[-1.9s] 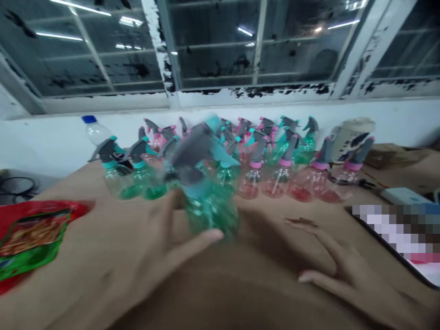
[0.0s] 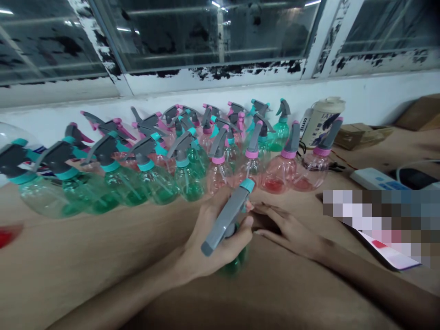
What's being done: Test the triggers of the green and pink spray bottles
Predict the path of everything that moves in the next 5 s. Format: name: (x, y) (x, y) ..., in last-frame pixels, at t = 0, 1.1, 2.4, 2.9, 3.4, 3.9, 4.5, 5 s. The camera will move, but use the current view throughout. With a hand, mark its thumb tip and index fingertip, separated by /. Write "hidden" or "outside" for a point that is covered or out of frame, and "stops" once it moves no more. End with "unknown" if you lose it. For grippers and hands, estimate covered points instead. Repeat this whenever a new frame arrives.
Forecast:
green spray bottle with grey head: (231, 234) (229, 229) (227, 230) (224, 234) (220, 223) (216, 213) stops
left hand: (248, 218)/(250, 211) (247, 215)/(249, 209) (244, 212)/(242, 200) (243, 209)/(237, 212) unknown
right hand: (260, 233)/(252, 205) (258, 235)/(251, 207) (259, 249)/(257, 209) (261, 251)/(252, 219) (262, 248)/(252, 220) (262, 249)/(253, 217) stops

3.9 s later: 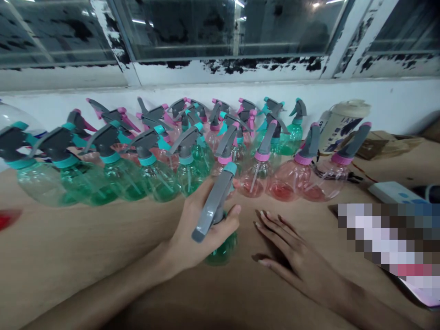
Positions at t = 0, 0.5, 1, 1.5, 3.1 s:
green spray bottle with grey head: (219, 220) (216, 221) (218, 223) (219, 222) outside
left hand: (237, 208)/(235, 191) (238, 206)/(233, 203) (237, 207)/(233, 205) (241, 206)/(236, 201) outside

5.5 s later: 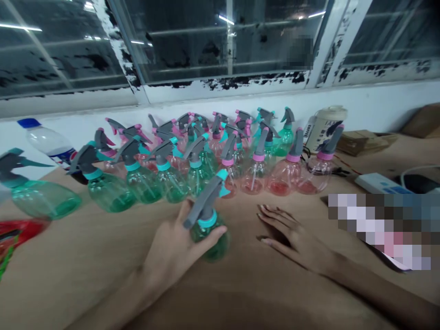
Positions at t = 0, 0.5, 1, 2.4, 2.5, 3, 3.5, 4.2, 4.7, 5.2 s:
green spray bottle with grey head: (209, 222) (230, 218) (228, 220) (230, 220) (230, 219) (231, 224) (230, 223) (230, 221) (224, 216) hidden
left hand: (219, 228)/(203, 213) (242, 224)/(235, 182) (237, 208)/(244, 199) (243, 206)/(243, 201) (244, 205)/(242, 202) (245, 206)/(248, 203) unknown
right hand: (268, 241)/(259, 215) (268, 242)/(258, 215) (268, 242)/(258, 215) (272, 242)/(261, 215) (272, 242)/(262, 215) (273, 243)/(262, 215) (275, 239)/(264, 214) (272, 237)/(260, 216) (262, 231)/(252, 213) (263, 232)/(253, 213)

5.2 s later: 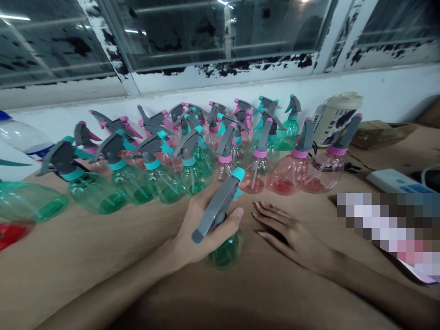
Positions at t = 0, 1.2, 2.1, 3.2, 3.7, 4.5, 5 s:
green spray bottle with grey head: hidden (224, 224) (223, 228) outside (20, 210) (21, 205) (42, 189)

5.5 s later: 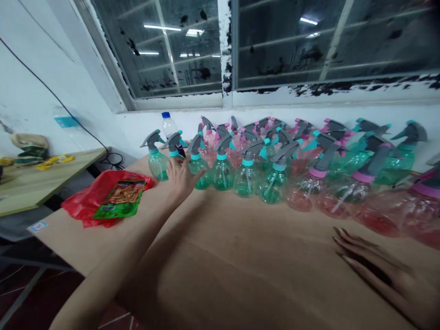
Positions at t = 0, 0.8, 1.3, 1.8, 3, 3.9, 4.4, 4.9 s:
green spray bottle with grey head: (198, 165) (290, 244) (354, 252) hidden (348, 240) stops
left hand: (205, 169)/(190, 159) (301, 274)/(273, 232) (377, 298)/(356, 206) unknown
right hand: (360, 263)/(338, 244) (351, 258)/(336, 235) (353, 256)/(336, 232) (352, 257)/(336, 234) (355, 256)/(342, 230) stops

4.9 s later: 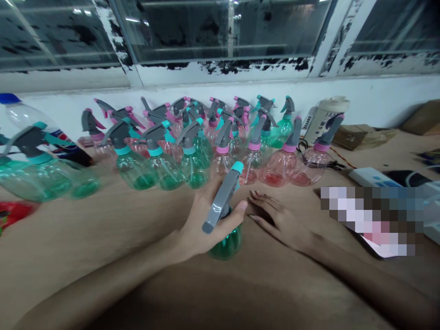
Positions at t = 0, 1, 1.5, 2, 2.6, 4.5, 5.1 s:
green spray bottle with grey head: (224, 216) (224, 217) (224, 217) (224, 216) (225, 214) hidden (86, 164)
right hand: (256, 219)/(249, 198) (257, 218)/(250, 196) (256, 218)/(250, 196) (256, 218)/(250, 197) (256, 218)/(249, 197) (232, 225)/(228, 210) (253, 237)/(245, 218)

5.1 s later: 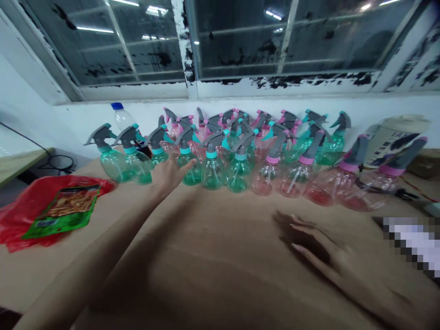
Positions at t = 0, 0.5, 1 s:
green spray bottle with grey head: (188, 159) (179, 176) hidden
left hand: (193, 161)/(179, 158) (189, 181)/(170, 173) unknown
right hand: (301, 248)/(291, 227) (342, 256)/(328, 235) (313, 266)/(307, 224)

